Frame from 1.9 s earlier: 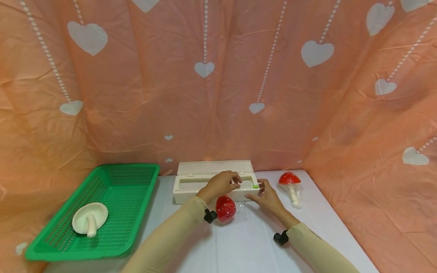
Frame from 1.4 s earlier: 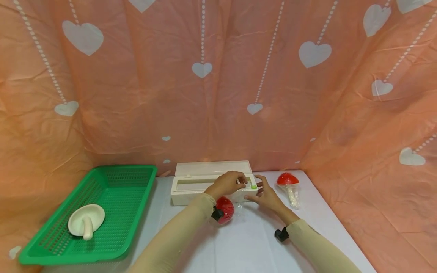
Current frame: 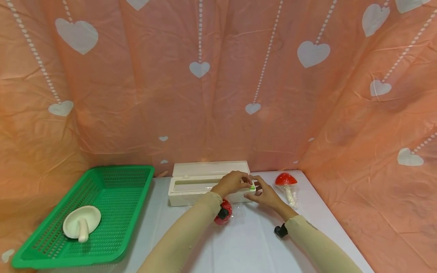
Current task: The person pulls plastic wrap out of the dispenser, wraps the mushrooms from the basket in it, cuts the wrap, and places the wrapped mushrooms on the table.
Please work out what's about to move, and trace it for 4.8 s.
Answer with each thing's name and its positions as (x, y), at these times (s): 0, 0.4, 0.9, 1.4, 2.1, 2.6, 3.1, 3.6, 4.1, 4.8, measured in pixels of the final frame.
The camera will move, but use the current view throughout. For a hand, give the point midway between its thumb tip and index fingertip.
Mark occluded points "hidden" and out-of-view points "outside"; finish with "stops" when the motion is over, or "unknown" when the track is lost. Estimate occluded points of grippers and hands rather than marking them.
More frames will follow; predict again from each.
green sliding cutter: (253, 187) (252, 188) (253, 188) (251, 188) (243, 188) (223, 189) (212, 189) (195, 190) (183, 191) (177, 191)
left hand: (248, 187) (250, 189) (249, 189) (247, 189) (238, 190) (217, 191) (206, 191) (189, 192) (177, 192) (169, 193)

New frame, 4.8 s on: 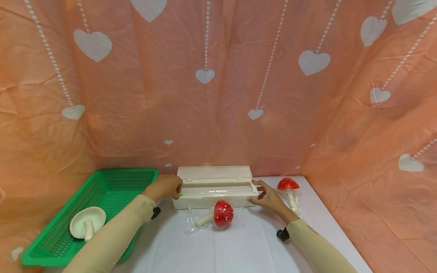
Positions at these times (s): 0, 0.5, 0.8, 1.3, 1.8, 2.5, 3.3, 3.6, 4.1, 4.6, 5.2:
left hand: (173, 195) (172, 195) (169, 196) (176, 195) (179, 198) (182, 198) (183, 205) (183, 208) (189, 218) (196, 220) (202, 230)
right hand: (247, 192) (247, 191) (247, 192) (247, 192) (248, 192) (246, 201) (237, 216) (232, 217) (231, 218) (230, 218) (226, 219)

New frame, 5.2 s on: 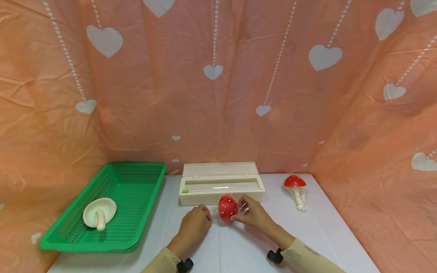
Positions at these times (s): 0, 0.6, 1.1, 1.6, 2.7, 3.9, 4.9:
clear plastic wrap sheet: (220, 210) (220, 211) (223, 216) (222, 217) (221, 219) stops
left hand: (208, 223) (209, 224) (223, 201) (225, 205) (227, 205) (223, 205) (216, 220)
right hand: (232, 214) (233, 212) (236, 211) (243, 205) (232, 205) (229, 208) (228, 210)

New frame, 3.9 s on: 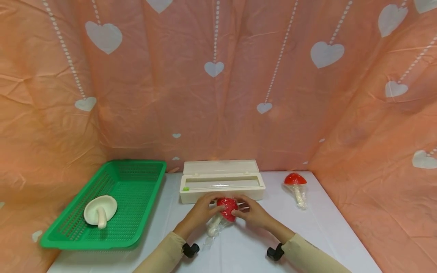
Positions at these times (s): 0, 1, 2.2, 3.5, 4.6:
red-capped toy mushroom: (225, 212) (224, 212) (227, 210) (228, 204) (231, 195)
clear plastic wrap sheet: (221, 217) (221, 218) (222, 215) (225, 208) (228, 201)
left hand: (223, 202) (217, 217) (211, 222) (211, 219) (220, 214)

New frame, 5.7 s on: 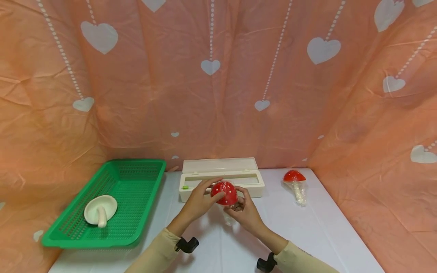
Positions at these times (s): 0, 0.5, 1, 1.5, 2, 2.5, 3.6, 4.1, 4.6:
red-capped toy mushroom: (225, 196) (220, 193) (223, 194) (237, 190) (260, 181) (275, 180) (273, 182) (274, 183) (277, 180)
clear plastic wrap sheet: (225, 201) (222, 199) (224, 200) (236, 195) (260, 186) (274, 184) (273, 186) (273, 187) (279, 184)
left hand: (222, 186) (218, 185) (219, 186) (210, 185) (190, 184) (183, 186) stops
right hand: (226, 199) (225, 200) (224, 214) (239, 209) (261, 199) (275, 196) stops

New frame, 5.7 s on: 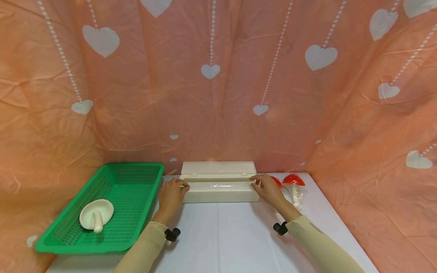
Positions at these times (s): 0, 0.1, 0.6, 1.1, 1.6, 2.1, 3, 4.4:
clear plastic wrap from the roll: (219, 184) (219, 184) (219, 184) (219, 184) (219, 184) (219, 184) (219, 183) (219, 174)
left hand: (186, 188) (186, 188) (184, 184) (186, 184) (187, 186) (184, 183) (184, 178) (182, 164)
right hand: (249, 183) (247, 183) (244, 184) (245, 184) (245, 183) (246, 183) (246, 181) (250, 166)

